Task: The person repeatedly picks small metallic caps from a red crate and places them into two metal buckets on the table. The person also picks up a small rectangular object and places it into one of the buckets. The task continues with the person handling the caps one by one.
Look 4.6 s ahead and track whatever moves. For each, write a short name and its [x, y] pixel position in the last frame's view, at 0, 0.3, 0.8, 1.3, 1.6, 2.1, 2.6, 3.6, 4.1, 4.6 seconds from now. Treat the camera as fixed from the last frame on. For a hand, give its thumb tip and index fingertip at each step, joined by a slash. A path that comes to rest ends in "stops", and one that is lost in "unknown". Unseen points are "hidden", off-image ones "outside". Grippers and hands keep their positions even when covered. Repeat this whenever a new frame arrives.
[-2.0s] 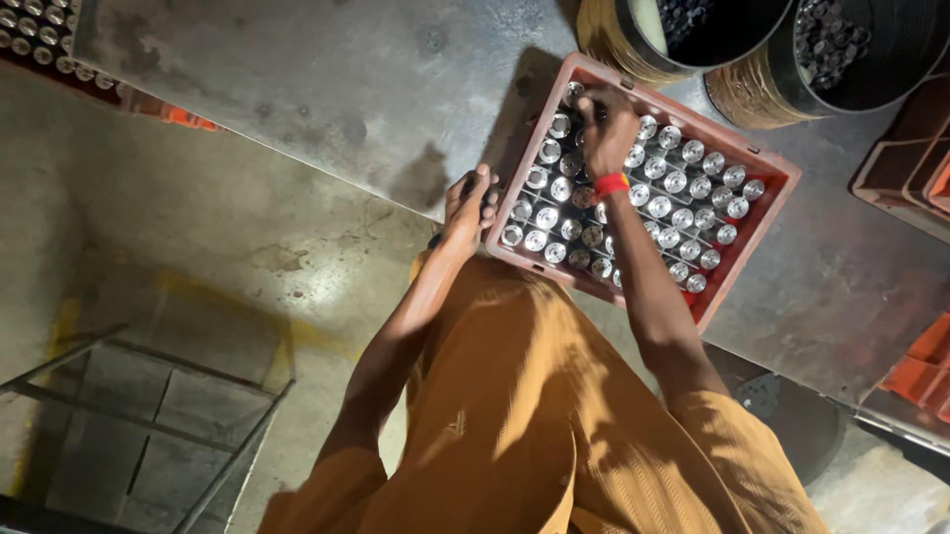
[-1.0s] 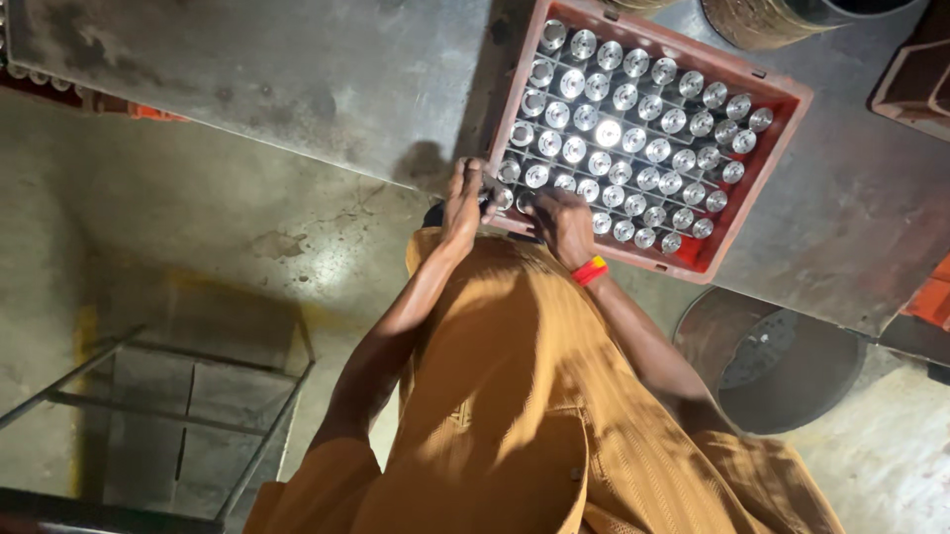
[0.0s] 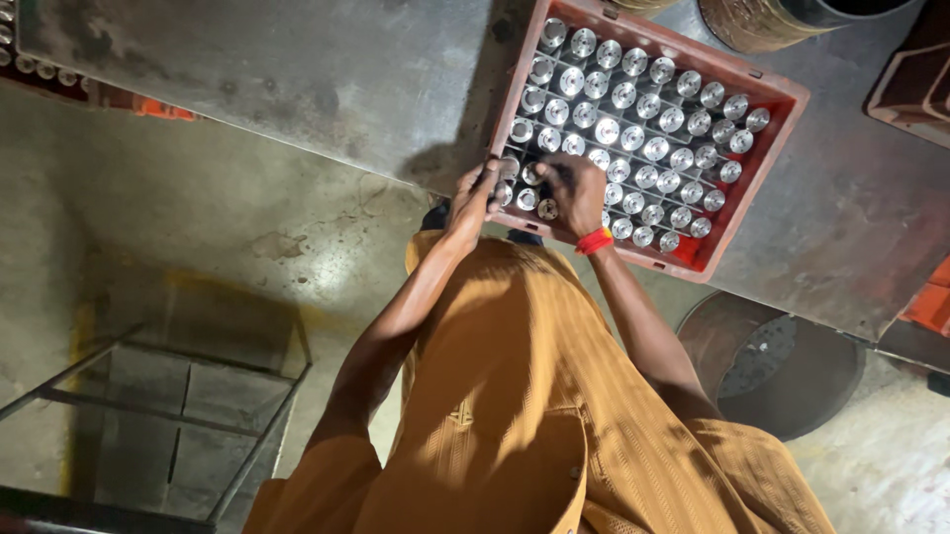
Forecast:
handful of small dark caps: [491, 190] [503, 184] [498, 174] [486, 164] [494, 158] hidden hidden hidden hidden hidden
left hand: [499, 165]/[513, 165] [509, 166]/[517, 168] [507, 156]/[518, 148] [499, 148]/[501, 147] [511, 144]/[516, 141] [532, 131]/[526, 124] [552, 133]/[523, 71] [482, 107]/[445, 93] [480, 107]/[437, 95] [482, 97]/[440, 88]
right hand: [539, 166]/[549, 161] [540, 170]/[541, 160] [559, 125]/[560, 122] [559, 105]/[567, 103] [554, 113]/[553, 106] [572, 68]/[580, 65] [550, 75]/[563, 62] outside unknown

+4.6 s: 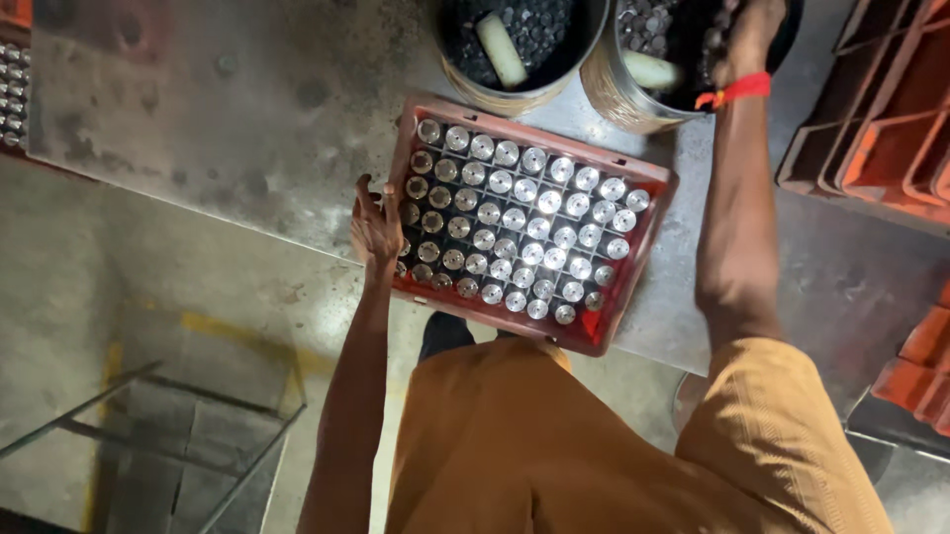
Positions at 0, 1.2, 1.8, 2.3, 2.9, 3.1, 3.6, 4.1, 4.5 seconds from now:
handful of small dark caps: hidden [433, 232] [440, 243] [425, 267] [457, 275] [449, 268] [481, 279] [462, 278] [505, 289]
left hand: [390, 180]/[365, 170] [430, 207]/[449, 212] [447, 235]/[454, 226] [434, 249]/[439, 246] [461, 243]/[467, 251] [441, 245]/[457, 256] [488, 268]/[495, 263] [468, 251]/[476, 263] [504, 253]/[513, 267]

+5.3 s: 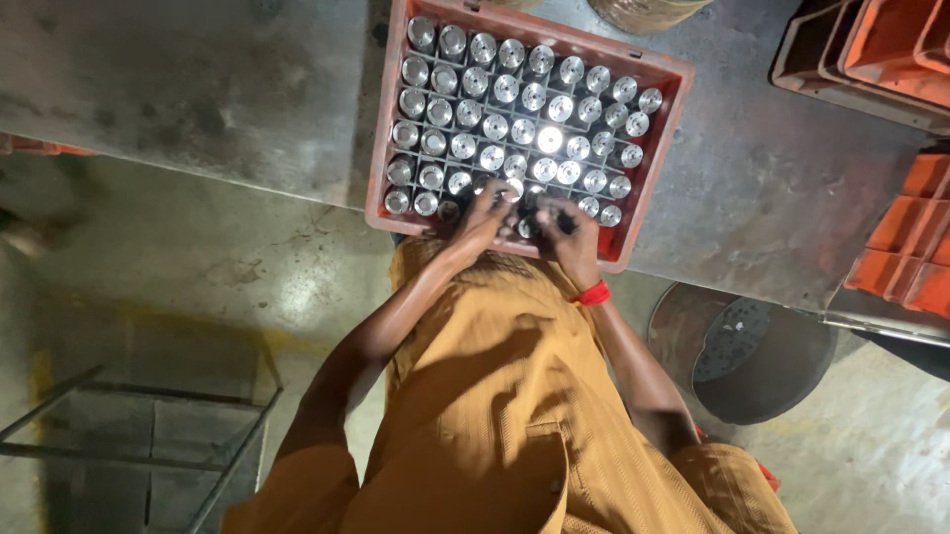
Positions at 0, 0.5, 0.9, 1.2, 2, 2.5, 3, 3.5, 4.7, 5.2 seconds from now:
handful of small dark caps: [502, 212] [504, 209] [513, 212] [541, 227] [516, 225] [433, 210] [431, 199] [461, 213] [442, 180] [446, 158]
left hand: [512, 194]/[515, 192] [509, 185]/[520, 188] [533, 200]/[540, 193] [554, 205]/[561, 204] [498, 184]/[514, 208] [432, 187]/[437, 185] [432, 177]/[436, 188] [468, 184]/[471, 199] [451, 163]/[454, 162] [459, 158]/[458, 138]
right hand: [535, 217]/[537, 205] [559, 235]/[566, 227] [562, 221]/[564, 211] [579, 223]/[583, 210] [528, 225]/[531, 208] [490, 187]/[495, 170] [472, 185]/[482, 181] [466, 201]/[467, 182] [487, 107]/[497, 104] [468, 158]/[465, 147]

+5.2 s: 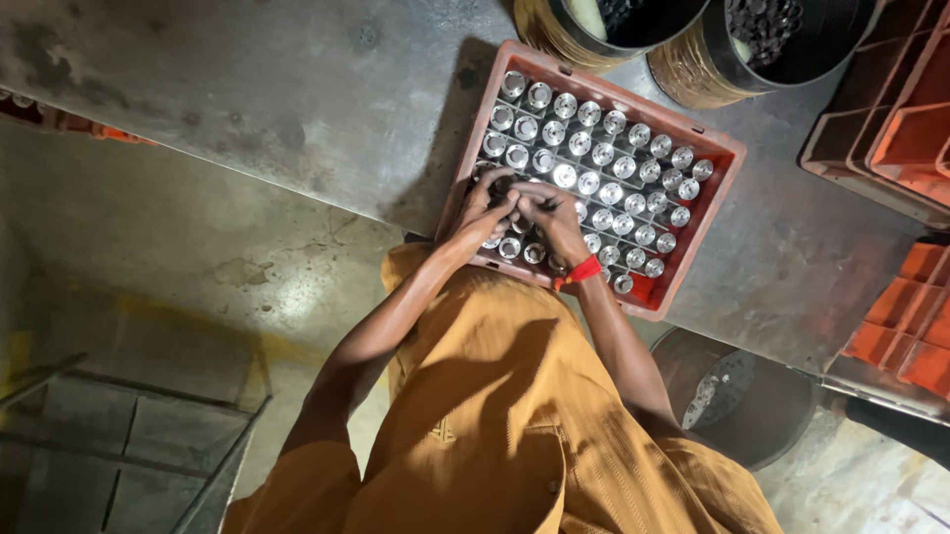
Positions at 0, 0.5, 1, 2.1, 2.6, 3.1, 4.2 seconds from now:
handful of small dark caps: hidden hidden hidden hidden hidden outside [510, 226]
left hand: [514, 196]/[514, 177] [493, 181]/[486, 168] [486, 140]/[451, 126] [476, 133]/[428, 123] [477, 124]/[435, 119] [478, 123]/[439, 113] [509, 197]/[524, 205]
right hand: [521, 197]/[518, 186] [551, 122]/[560, 117] [525, 173]/[535, 152] unknown

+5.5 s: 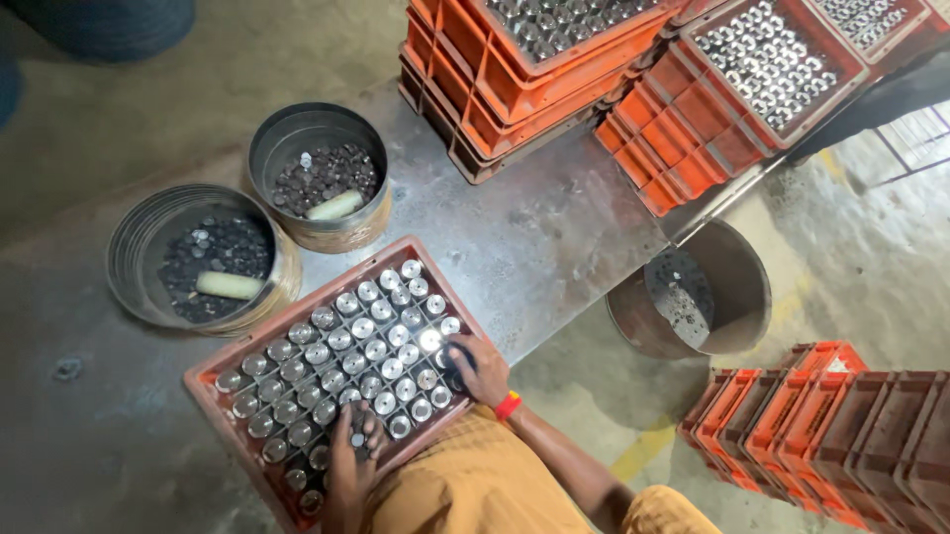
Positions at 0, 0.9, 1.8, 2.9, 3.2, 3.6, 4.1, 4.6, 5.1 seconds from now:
handful of small dark caps: [362, 429] [378, 415] [353, 460] [362, 450] [382, 433] [362, 439] [369, 414] [362, 442] [366, 415]
left hand: [345, 410]/[363, 410] [354, 395]/[373, 391] [331, 447]/[344, 438] [338, 434]/[354, 430] [365, 418]/[372, 402] [342, 422]/[357, 415] [364, 402]/[366, 395] [340, 422]/[355, 411] [352, 394]/[357, 384]
right hand: [456, 354]/[455, 341] [417, 341]/[419, 305] [391, 406]/[389, 398] [365, 378]/[369, 368] [386, 406]/[376, 402] [352, 358]/[357, 349] [376, 410]/[367, 400] [341, 332]/[345, 322] [369, 389]/[357, 383]

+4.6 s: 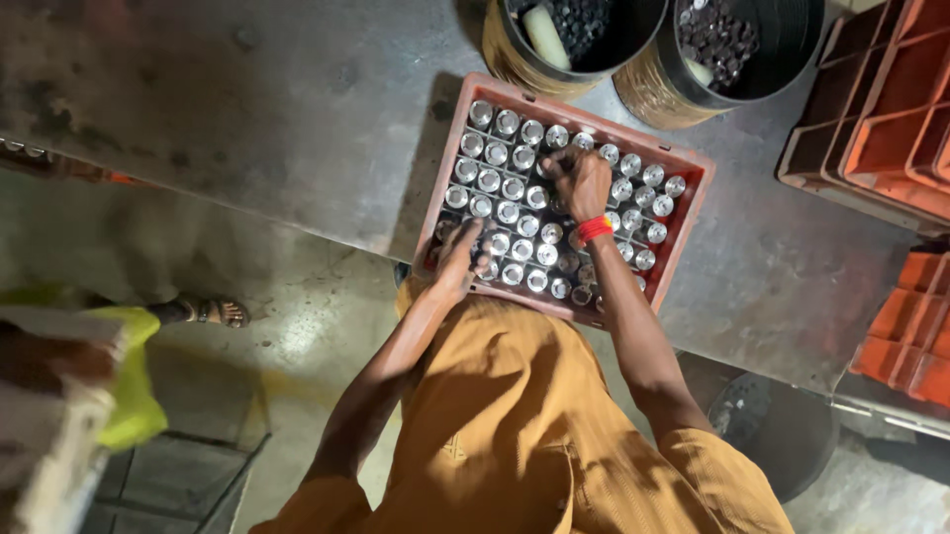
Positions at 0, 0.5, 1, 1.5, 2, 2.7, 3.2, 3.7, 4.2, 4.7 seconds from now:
handful of small dark caps: [477, 252] [501, 240] [496, 245] [500, 234] [485, 263] [522, 255] [495, 253] [492, 253] [498, 250] [494, 246]
left hand: [480, 223]/[493, 228] [512, 217]/[518, 213] [499, 218]/[507, 221] [509, 220]/[518, 211] [481, 240]/[489, 239] [528, 245]/[531, 237] [504, 229]/[513, 240] [500, 238]/[500, 236] [511, 234]/[518, 227] [507, 234]/[505, 232]
right hand: [547, 165]/[555, 162] [522, 226]/[518, 212] [553, 135]/[562, 130] [547, 192]/[545, 182] [559, 264]/[566, 258] [548, 251]/[549, 238] [555, 227]/[561, 221] [558, 228]/[566, 222] [559, 215]/[561, 210] [578, 178]/[582, 176]

